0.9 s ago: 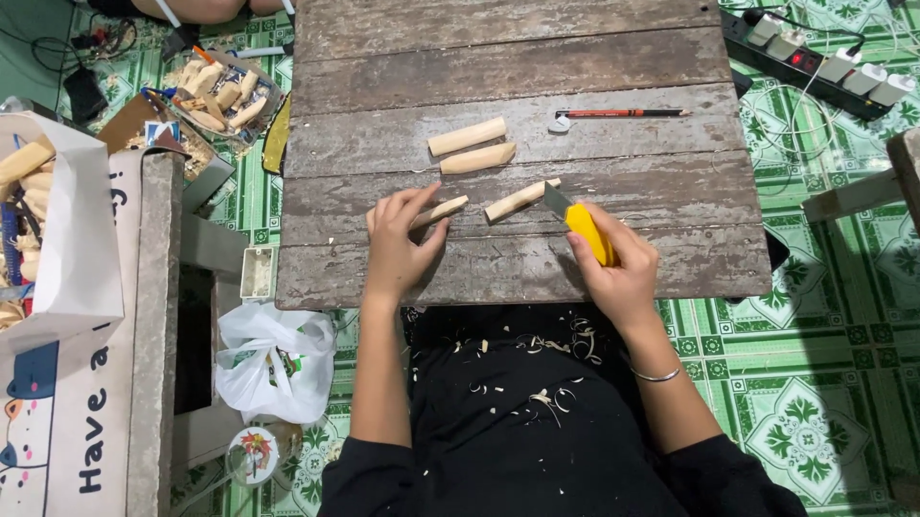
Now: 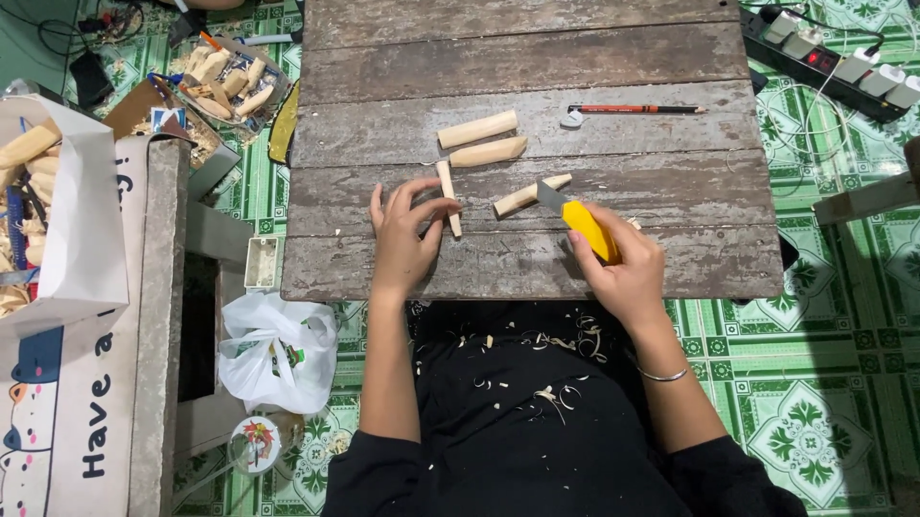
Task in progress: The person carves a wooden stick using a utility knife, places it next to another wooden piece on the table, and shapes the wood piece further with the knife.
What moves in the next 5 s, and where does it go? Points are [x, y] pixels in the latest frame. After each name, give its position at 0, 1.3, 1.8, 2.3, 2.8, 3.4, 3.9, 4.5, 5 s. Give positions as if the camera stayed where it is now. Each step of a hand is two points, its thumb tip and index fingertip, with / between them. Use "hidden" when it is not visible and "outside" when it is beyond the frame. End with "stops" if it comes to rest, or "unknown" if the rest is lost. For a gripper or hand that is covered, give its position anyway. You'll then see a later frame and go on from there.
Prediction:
yellow utility knife: [582, 224] [574, 226] [572, 227] [565, 228] [556, 244] [555, 244] [559, 238] [565, 234] [555, 242]
thin carved wooden stick: [450, 198] [449, 198] [452, 210] [467, 220] [510, 230] stops
left hand: [444, 216]/[458, 210] [443, 227]/[467, 208] [455, 226]/[465, 208] [468, 231]/[476, 208] [528, 249]/[528, 211] [534, 244]/[533, 205] [541, 236]/[538, 202] [546, 237]/[545, 203] [548, 242]/[552, 212]
right hand: [572, 234]/[583, 209] [566, 237]/[576, 212] [564, 238]/[571, 213] [557, 243]/[562, 214] [551, 255]/[552, 226] [551, 256]/[552, 229] [554, 248]/[559, 221] [553, 251]/[569, 222] [550, 255]/[552, 227]

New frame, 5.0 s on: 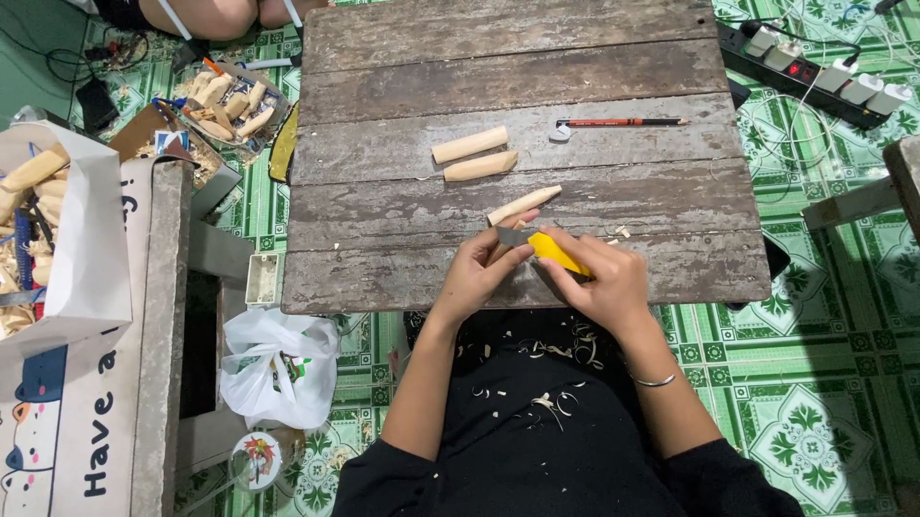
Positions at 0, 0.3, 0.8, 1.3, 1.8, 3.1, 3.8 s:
left hand: [540, 247]/[543, 219] [538, 242]/[541, 220] [534, 244]/[541, 219] [537, 249]/[543, 231] [533, 238]/[536, 213] [525, 252]/[522, 208] [529, 248]/[528, 215]

